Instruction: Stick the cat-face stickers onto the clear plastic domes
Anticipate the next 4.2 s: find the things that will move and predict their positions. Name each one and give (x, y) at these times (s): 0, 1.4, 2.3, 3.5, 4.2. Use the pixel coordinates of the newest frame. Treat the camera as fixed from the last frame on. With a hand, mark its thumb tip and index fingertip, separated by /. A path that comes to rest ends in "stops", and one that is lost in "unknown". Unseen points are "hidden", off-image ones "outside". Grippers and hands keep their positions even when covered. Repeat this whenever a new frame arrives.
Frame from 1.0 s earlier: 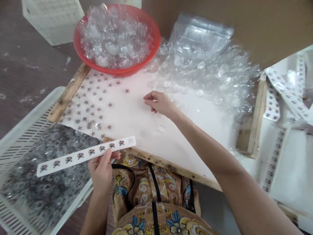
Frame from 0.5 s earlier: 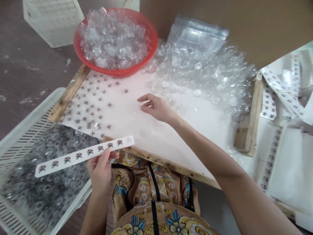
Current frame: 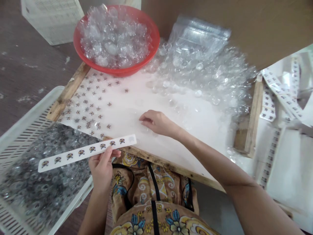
white sticker backing strip: (88, 151) (86, 153) (82, 152) (88, 150) (95, 150)
cat-face sticker: (122, 141) (121, 141) (115, 140) (122, 140) (129, 141)
cat-face sticker: (112, 144) (111, 144) (106, 143) (112, 143) (120, 143)
cat-face sticker: (103, 146) (101, 147) (97, 146) (103, 145) (110, 146)
cat-face sticker: (92, 149) (91, 151) (86, 150) (93, 148) (100, 148)
cat-face sticker: (81, 153) (80, 154) (76, 153) (82, 151) (89, 151)
cat-face sticker: (70, 156) (68, 158) (65, 158) (72, 155) (78, 154)
cat-face sticker: (58, 160) (56, 162) (53, 162) (60, 158) (67, 156)
cat-face sticker: (45, 164) (43, 167) (40, 167) (49, 162) (56, 160)
left hand: (112, 147)/(112, 147) (110, 147)/(110, 147) (106, 146)/(106, 146) (112, 146)/(111, 144) (118, 147)/(118, 146)
right hand: (143, 122)/(141, 122) (156, 134)/(153, 134) (137, 138)/(133, 139) (174, 124)/(170, 119) (175, 116)/(169, 113)

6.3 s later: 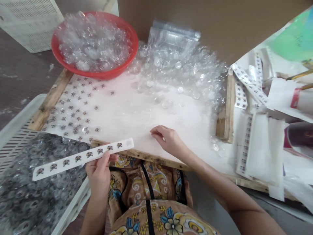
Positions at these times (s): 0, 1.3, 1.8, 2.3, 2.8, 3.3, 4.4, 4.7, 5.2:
cat-face sticker: (53, 167) (52, 166) (57, 162) (55, 165) (56, 163) (55, 166) (55, 165) (58, 162) (55, 166)
cat-face sticker: (40, 172) (39, 171) (44, 166) (42, 169) (43, 167) (42, 170) (42, 169) (46, 166) (42, 171)
right hand: (155, 135)/(151, 135) (159, 120)/(160, 110) (168, 121)/(167, 112) (164, 126)/(166, 120) (163, 126)/(162, 126) (167, 126)/(165, 122) (172, 118)/(168, 116) (177, 116)/(176, 113) (153, 126)/(153, 109)

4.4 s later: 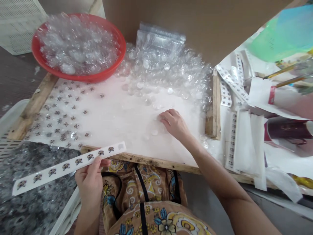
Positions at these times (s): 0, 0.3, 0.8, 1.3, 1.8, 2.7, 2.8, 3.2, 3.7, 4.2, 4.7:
white sticker backing strip: (71, 165) (72, 163) (74, 165) (69, 172) (73, 167) (74, 166) (72, 166) (75, 165) (76, 164) (72, 164) (81, 161)
cat-face sticker: (111, 149) (111, 148) (113, 151) (115, 148) (107, 125) (106, 129) stops
cat-face sticker: (101, 153) (102, 151) (103, 154) (106, 152) (103, 152) (103, 152) (103, 151) (106, 121) (109, 119) stops
cat-face sticker: (90, 157) (91, 155) (92, 158) (96, 158) (94, 156) (94, 156) (95, 155) (96, 155) (97, 155) (95, 154) (113, 106)
cat-face sticker: (79, 161) (80, 159) (80, 163) (82, 164) (79, 162) (80, 161) (81, 160) (82, 160) (83, 159) (83, 158) (86, 157)
cat-face sticker: (66, 166) (68, 164) (68, 168) (69, 171) (69, 168) (71, 166) (73, 166) (74, 165) (74, 164) (74, 162) (77, 161)
cat-face sticker: (52, 172) (55, 169) (54, 173) (51, 180) (55, 175) (57, 173) (60, 172) (60, 171) (61, 170) (60, 167) (64, 165)
cat-face sticker: (38, 178) (41, 174) (38, 179) (31, 190) (38, 183) (41, 180) (43, 180) (44, 178) (45, 176) (44, 174) (49, 170)
cat-face sticker: (22, 184) (26, 180) (22, 186) (6, 203) (17, 192) (22, 188) (24, 189) (26, 186) (27, 184) (25, 181) (32, 175)
left hand: (100, 156)/(100, 157) (101, 155)/(100, 154) (102, 158)/(102, 156) (104, 156)/(103, 151) (99, 154)/(101, 151) (99, 155)/(102, 151) (98, 155)/(103, 151) (94, 155)/(103, 150) (95, 155)/(105, 151) (92, 157)/(96, 145) (88, 157)/(101, 145)
right hand: (163, 119)/(160, 117) (168, 117)/(167, 114) (145, 128)/(144, 111) (115, 146)/(113, 147) (108, 123)/(111, 124) (101, 137)/(97, 136) (99, 150)/(99, 151) (105, 121)/(108, 122) (110, 118)/(109, 119) (93, 150)/(89, 151) (113, 107)/(115, 107)

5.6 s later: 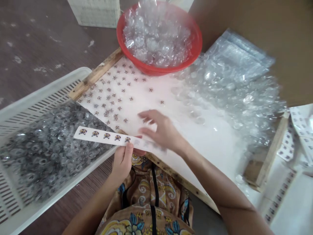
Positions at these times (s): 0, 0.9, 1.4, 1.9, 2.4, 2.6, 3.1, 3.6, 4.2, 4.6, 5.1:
white sticker backing strip: (120, 138) (133, 143) (136, 143) (139, 144) (138, 146) (138, 146) (139, 146) (141, 146) (142, 147) (149, 150) (149, 150)
cat-face sticker: (128, 140) (166, 112) (160, 111) (160, 108) stops
cat-face sticker: (118, 138) (133, 141) (135, 141) (137, 142) (167, 118) (171, 123) (163, 120) stops
cat-face sticker: (107, 136) (124, 139) (125, 138) (128, 138) (128, 138) (129, 139) (129, 139) (132, 141) (140, 143) (175, 115) (171, 115)
cat-face sticker: (95, 134) (114, 136) (116, 136) (119, 135) (119, 135) (119, 137) (120, 136) (124, 137) (132, 139) stops
cat-face sticker: (83, 132) (103, 135) (104, 133) (109, 131) (108, 132) (109, 133) (109, 133) (113, 133) (122, 135) stops
left hand: (132, 142)/(142, 143) (134, 140)/(138, 138) (136, 141)/(136, 135) (127, 140)/(136, 131) (126, 141)/(135, 132) (127, 141)/(136, 134) (128, 141)/(137, 135) (132, 143)/(138, 133) (133, 144)/(137, 134) (134, 143)/(138, 135) (134, 144)/(140, 136)
right hand: (141, 126)/(138, 118) (168, 110)/(170, 113) (164, 112)/(162, 108) (139, 139)/(137, 142) (167, 120)/(168, 122) (172, 122)/(173, 123) (165, 121)/(162, 122) (145, 145)/(144, 140) (143, 144)/(141, 148) (178, 114)/(180, 116) (173, 115)/(172, 116)

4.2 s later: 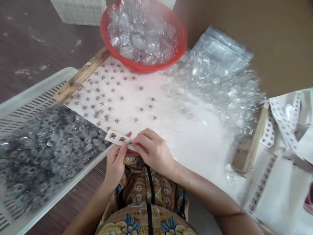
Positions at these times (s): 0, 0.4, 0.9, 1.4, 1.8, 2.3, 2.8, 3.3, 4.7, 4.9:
white sticker backing strip: (134, 146) (141, 148) (142, 148) (139, 148) (125, 145) (143, 151) (144, 152) (142, 150) stops
cat-face sticker: (131, 142) (166, 112) (162, 112) (160, 110) stops
cat-face sticker: (122, 139) (123, 138) (124, 139) (128, 138) (137, 133) (145, 128) (143, 122) (148, 115) hidden hidden
cat-face sticker: (113, 136) (114, 135) (114, 135) (119, 135) (117, 141) (115, 141) (116, 141) hidden (157, 117) (156, 120)
left hand: (125, 144)/(129, 133) (126, 143)/(131, 134) (126, 143)/(132, 135) (132, 144)/(136, 143) (138, 151)/(135, 149) (136, 149)/(136, 145) (137, 151)/(137, 146) (141, 151)/(135, 151) (136, 148)/(135, 147) (136, 148)/(135, 147)
right hand: (135, 143)/(132, 147) (169, 111)/(171, 113) (164, 113)/(163, 113) (133, 134)/(132, 135) (133, 147)/(130, 152) (147, 129)/(149, 129) (147, 121)/(144, 119) (120, 140)/(119, 144) (160, 120)/(156, 117) (159, 119)/(156, 121)

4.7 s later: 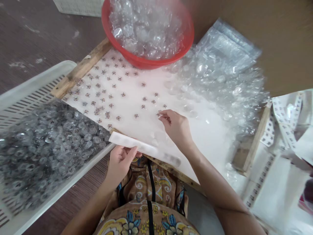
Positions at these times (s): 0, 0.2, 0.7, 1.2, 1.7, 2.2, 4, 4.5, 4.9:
white sticker backing strip: (144, 149) (145, 149) (146, 151) (142, 149) (144, 197) (111, 155) (277, 186) (309, 181) (293, 186)
white sticker backing strip: hidden hidden hidden hidden hidden hidden (149, 146) (147, 142) (143, 144)
left hand: (138, 147)/(137, 146) (139, 147)/(138, 146) (140, 149)/(139, 149) (132, 147)/(131, 143) (134, 149)/(132, 141) (147, 156)/(144, 137) (165, 149)/(159, 143) (165, 146)/(158, 141) (158, 147)/(152, 141)
right hand: (163, 118)/(159, 115) (161, 117)/(158, 119) (158, 122)/(166, 101) (128, 104)/(123, 88) (159, 139)/(147, 130) (157, 141)/(155, 147) (295, 206)/(294, 205) (308, 205)/(303, 205) (285, 197)/(287, 204)

